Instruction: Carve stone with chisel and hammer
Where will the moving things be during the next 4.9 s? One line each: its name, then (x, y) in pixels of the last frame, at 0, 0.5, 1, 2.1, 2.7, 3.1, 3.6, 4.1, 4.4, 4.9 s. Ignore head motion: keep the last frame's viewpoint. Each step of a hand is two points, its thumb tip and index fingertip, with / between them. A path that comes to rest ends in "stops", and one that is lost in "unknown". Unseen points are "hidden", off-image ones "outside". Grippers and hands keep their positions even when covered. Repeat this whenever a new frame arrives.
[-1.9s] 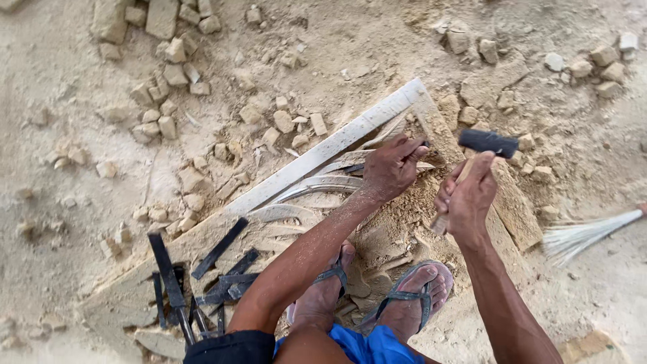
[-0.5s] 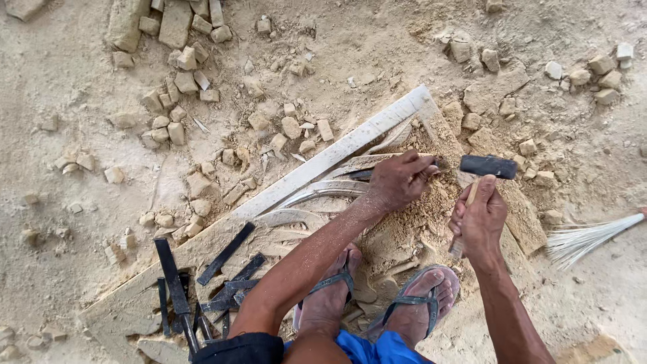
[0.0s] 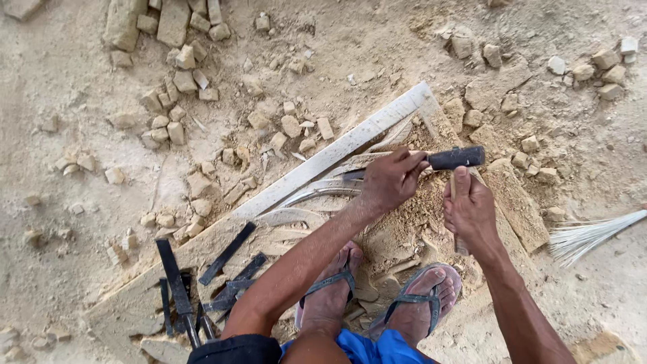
black-headed hammer with wooden handle: (458, 173) (480, 170) (444, 195) (467, 151) (476, 175) (468, 166) (488, 197) (491, 248) (511, 250) (499, 239)
narrow dark steel chisel: (385, 169) (386, 167) (366, 179) (387, 162) (400, 169) (391, 164) (421, 179) (438, 195) (436, 196) (432, 197)
left hand: (424, 164)/(426, 155) (425, 162)/(427, 155) (391, 180)/(404, 173) (424, 151)/(423, 146) (439, 171)/(445, 162) (419, 152)/(424, 152) (454, 188)/(469, 172) (478, 217)/(476, 206) (476, 217)/(472, 206) (470, 217)/(471, 209)
right hand: (463, 166)/(445, 193) (492, 166)/(457, 186) (435, 196)/(424, 220) (472, 144)/(445, 168) (479, 169)/(455, 189) (472, 159)/(445, 181) (485, 194)/(465, 211) (492, 244)/(467, 259) (518, 247)/(483, 255) (512, 241)/(472, 244)

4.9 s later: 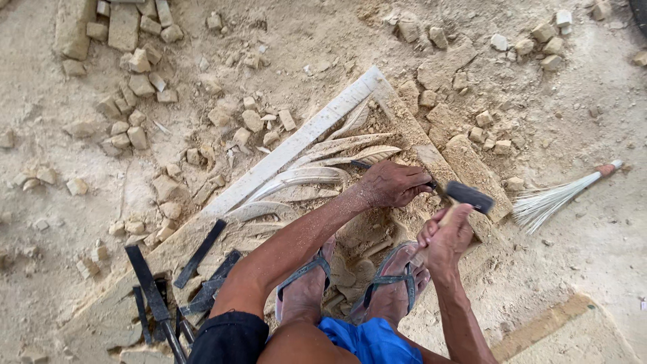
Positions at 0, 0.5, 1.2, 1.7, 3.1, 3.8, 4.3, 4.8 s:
black-headed hammer with wooden handle: (459, 208) (446, 206) (435, 197) (460, 215) (457, 208) (429, 204) (444, 204) (429, 189)
narrow dark steel chisel: (392, 174) (384, 173) (380, 172) (398, 170) (381, 171) (372, 172) (370, 171) (366, 167)
left hand: (428, 189)/(429, 182) (417, 191)/(424, 181) (404, 182)/(414, 173) (437, 182)/(434, 175) (408, 186)/(420, 180) (401, 184)/(408, 182) (399, 184)/(406, 178) (398, 174)/(399, 170)
right hand: (470, 208)/(436, 216) (452, 203)/(422, 217) (439, 192)/(414, 211) (464, 211)/(433, 223) (465, 208)/(428, 217) (438, 204)/(406, 220) (454, 202)/(417, 210) (439, 186)/(408, 204)

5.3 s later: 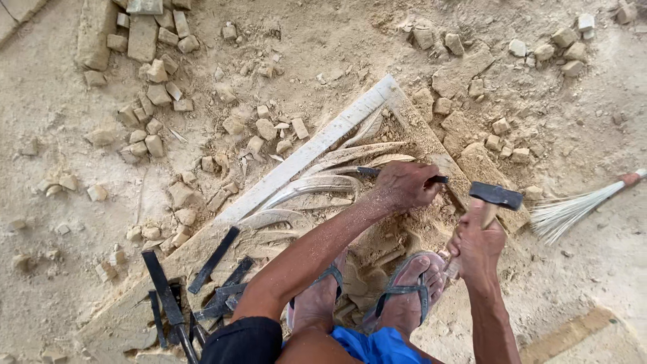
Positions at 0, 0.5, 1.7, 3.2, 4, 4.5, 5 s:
black-headed hammer with wooden handle: (488, 210) (483, 185) (439, 169) (445, 161) (463, 209) (444, 225) (440, 227)
narrow dark steel chisel: (402, 175) (398, 168) (375, 162) (364, 163) (397, 183) (387, 189) (383, 191)
left hand: (430, 190)/(431, 184) (436, 161)/(423, 174) (407, 153)/(398, 159) (395, 157)/(390, 160) (436, 194)/(427, 191) (426, 206)/(413, 199) (418, 210)/(408, 203)
right hand: (477, 204)/(462, 219) (498, 181)/(454, 197) (444, 163)/(423, 189) (452, 156)/(422, 178) (448, 206)/(442, 220) (446, 219)/(418, 237) (446, 224)/(413, 239)

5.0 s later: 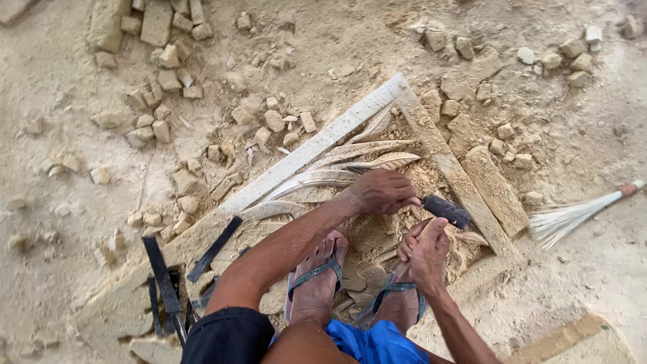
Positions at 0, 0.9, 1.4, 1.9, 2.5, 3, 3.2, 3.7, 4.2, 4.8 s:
black-headed hammer with wooden handle: (440, 222) (449, 193) (493, 209) (447, 184) (457, 185) (450, 176) (442, 180) (434, 176) (464, 184) (439, 166)
narrow dark steel chisel: (384, 186) (382, 172) (398, 175) (382, 167) (388, 174) (377, 167) (379, 166) (370, 165) (397, 174) (376, 161)
left hand: (418, 205)/(408, 198) (417, 183)/(409, 179) (435, 183)/(424, 183) (420, 165)/(406, 174) (424, 176)/(419, 178) (406, 170)/(400, 174) (413, 166)/(404, 173) (405, 160)/(399, 168) (431, 178)/(425, 181) (410, 158)/(402, 163)
right hand: (445, 219)/(412, 234) (449, 189)/(428, 209) (490, 198)/(466, 216) (450, 177)/(428, 204) (462, 179)/(436, 202) (458, 170)/(429, 192) (447, 173)/(425, 199) (437, 170)/(417, 195) (469, 178)/(442, 200) (442, 159)/(425, 189)

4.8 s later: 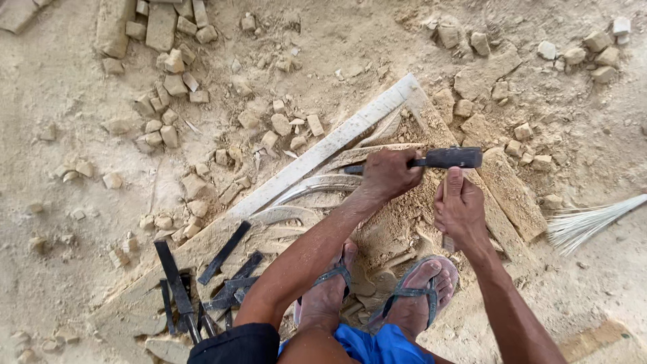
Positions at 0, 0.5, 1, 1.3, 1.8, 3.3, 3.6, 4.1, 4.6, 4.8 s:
black-headed hammer with wooden handle: (452, 174) (463, 183) (486, 211) (454, 195) (491, 199) (491, 218) (478, 214) (471, 203) (454, 196) (455, 197)
narrow dark steel chisel: (385, 166) (385, 171) (393, 177) (388, 176) (390, 176) (397, 179) (392, 184) (399, 194) (388, 177) (391, 177)
left hand: (421, 163)/(412, 167) (425, 176)/(416, 177) (430, 184)/(418, 185) (422, 177)/(414, 184) (421, 179)/(413, 185) (436, 189)/(424, 186) (427, 197)/(419, 192) (435, 199)/(420, 202) (420, 181)/(410, 189) (429, 173)/(415, 187)
right hand: (455, 167)/(436, 198) (458, 181)/(439, 198) (493, 209)/(460, 220) (447, 195)/(435, 221) (496, 195)/(458, 223) (506, 219)/(459, 225) (489, 212)/(445, 220) (474, 199)/(448, 225) (464, 189)/(433, 215) (459, 194)/(437, 215)

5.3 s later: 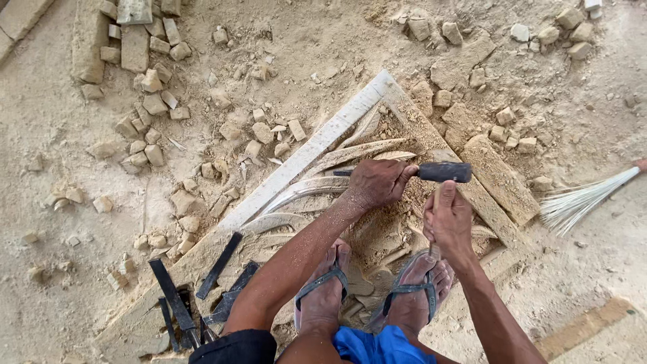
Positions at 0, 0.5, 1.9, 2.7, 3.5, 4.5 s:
black-headed hammer with wooden handle: (443, 187) (475, 196) (423, 226) (372, 218) (361, 215) (380, 223)
narrow dark steel chisel: (375, 173) (398, 175) (301, 249) (230, 342) (239, 324) (239, 324)
dark steel chisel with shiny shank: hidden hidden hidden outside outside (179, 355)
left hand: (414, 168)/(402, 180) (442, 184)/(423, 180) (331, 240)/(322, 236) (206, 343)/(213, 335) (197, 331)/(195, 335) outside/(265, 348)
right hand: (450, 182)/(426, 206) (493, 193)/(455, 215) (411, 227)/(410, 247) (360, 220)/(376, 239) (351, 219)/(366, 236) (369, 230)/(381, 240)

